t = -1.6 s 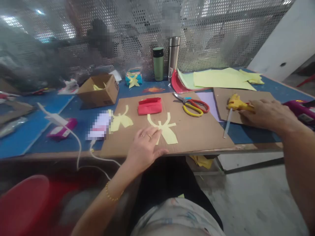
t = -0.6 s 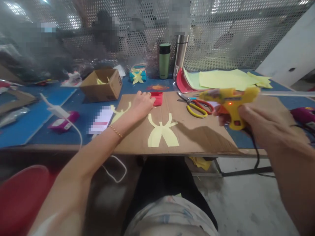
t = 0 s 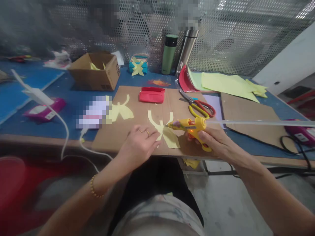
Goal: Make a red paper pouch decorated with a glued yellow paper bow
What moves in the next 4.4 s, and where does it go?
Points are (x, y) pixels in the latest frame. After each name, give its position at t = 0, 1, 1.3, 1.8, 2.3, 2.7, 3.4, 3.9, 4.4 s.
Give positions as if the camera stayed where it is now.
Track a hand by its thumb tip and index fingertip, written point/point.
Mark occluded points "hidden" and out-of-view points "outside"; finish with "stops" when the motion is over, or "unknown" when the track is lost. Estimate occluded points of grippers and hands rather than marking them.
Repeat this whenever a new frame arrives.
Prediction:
left hand: (159, 139)/(161, 137) (158, 140)/(162, 137) (158, 140)/(161, 136) (159, 139)/(161, 136) (151, 131)/(155, 130) (151, 117)/(145, 120) (150, 118)/(146, 120) (154, 118)/(158, 119) (154, 119)/(155, 124)

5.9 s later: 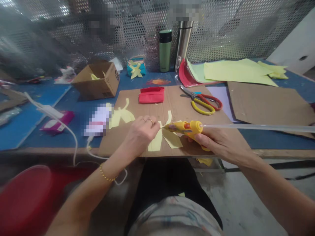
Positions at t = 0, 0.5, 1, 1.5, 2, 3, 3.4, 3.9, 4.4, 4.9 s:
yellow hot glue gun: (190, 128) (190, 129) (189, 128) (188, 129) (188, 129) (219, 110) (219, 111) (217, 112) (207, 120) (188, 131)
left hand: (155, 124)/(156, 127) (149, 139)/(156, 139) stops
right hand: (191, 132)/(193, 145) (189, 134)/(191, 145) (189, 133)/(195, 145) (187, 134)/(190, 145) (187, 135)/(193, 146) (221, 113)/(204, 123) (223, 115)/(204, 127) (221, 116)/(203, 128) (210, 125)/(197, 137) (190, 137)/(193, 149)

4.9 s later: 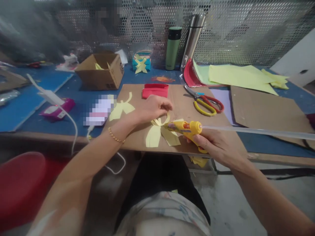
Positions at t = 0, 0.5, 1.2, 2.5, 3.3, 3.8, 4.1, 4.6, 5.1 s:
left hand: (165, 113)/(172, 113) (165, 115)/(172, 115) (159, 112)/(160, 119) (155, 121)/(159, 125) (154, 122)/(157, 126) (156, 124)/(158, 129) stops

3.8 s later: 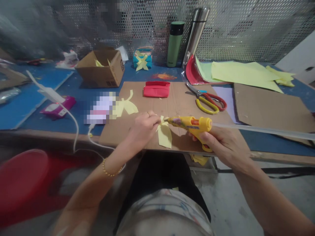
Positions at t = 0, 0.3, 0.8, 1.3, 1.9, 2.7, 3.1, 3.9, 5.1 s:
yellow hot glue gun: (196, 125) (191, 125) (189, 127) (188, 127) (186, 128) (186, 131) (185, 130) (197, 126) (213, 109)
left hand: (158, 122)/(159, 127) (158, 122)/(160, 128) (158, 122)/(160, 127) (157, 123)/(159, 127) (158, 122)/(159, 127) (154, 126)/(157, 128) (153, 126)/(157, 128) (152, 128)/(155, 126) (152, 148)/(157, 134)
right hand: (199, 131)/(198, 145) (194, 132)/(198, 146) (192, 133)/(197, 146) (191, 132)/(196, 147) (191, 134)/(190, 144) (189, 137)/(193, 146) (188, 136)/(193, 147) (200, 133)/(199, 146) (217, 119)/(214, 127)

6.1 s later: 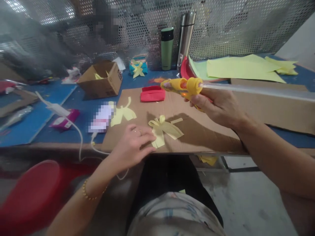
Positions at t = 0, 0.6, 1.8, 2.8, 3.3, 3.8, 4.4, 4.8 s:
yellow hot glue gun: (185, 87) (183, 96) (178, 101) (177, 103) (177, 104) (184, 114) (184, 119) (184, 119)
left hand: (153, 145)/(156, 142) (154, 152)/(160, 141) (149, 151)/(154, 147) (152, 128)/(153, 130) (153, 128)/(155, 128) (154, 128)/(157, 131) stops
right hand: (189, 94)/(192, 106) (186, 103)/(188, 112) (182, 108)/(185, 114) (180, 110)/(178, 110) (181, 109)/(180, 113) (186, 118)/(192, 128) (188, 124)/(199, 134) (187, 126)/(199, 134)

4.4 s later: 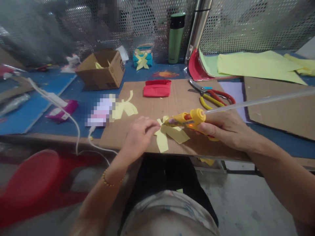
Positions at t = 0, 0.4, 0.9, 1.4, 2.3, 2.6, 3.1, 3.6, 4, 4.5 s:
yellow hot glue gun: (190, 119) (190, 119) (190, 119) (190, 119) (191, 119) (193, 121) (205, 118) (212, 121) (206, 123) (205, 122)
yellow paper bow: (163, 128) (163, 128) (163, 129) (163, 129) (163, 130) (163, 130) (164, 128) (161, 132) (157, 133) (158, 133)
left hand: (157, 126)/(160, 130) (157, 126)/(160, 130) (157, 125)/(159, 127) (150, 126)/(161, 128) (151, 126)/(161, 128) (151, 126)/(161, 129) (161, 139)/(162, 131) (170, 150)/(177, 141) (166, 152)/(174, 148) (164, 147)/(169, 150)
right hand: (195, 125)/(205, 135) (194, 126)/(205, 136) (195, 127)/(212, 136) (195, 127)/(213, 136) (197, 127)/(215, 134) (198, 128)/(217, 137) (211, 126)/(219, 138) (217, 128)/(226, 144) (212, 131)/(220, 145) (211, 130)/(217, 144)

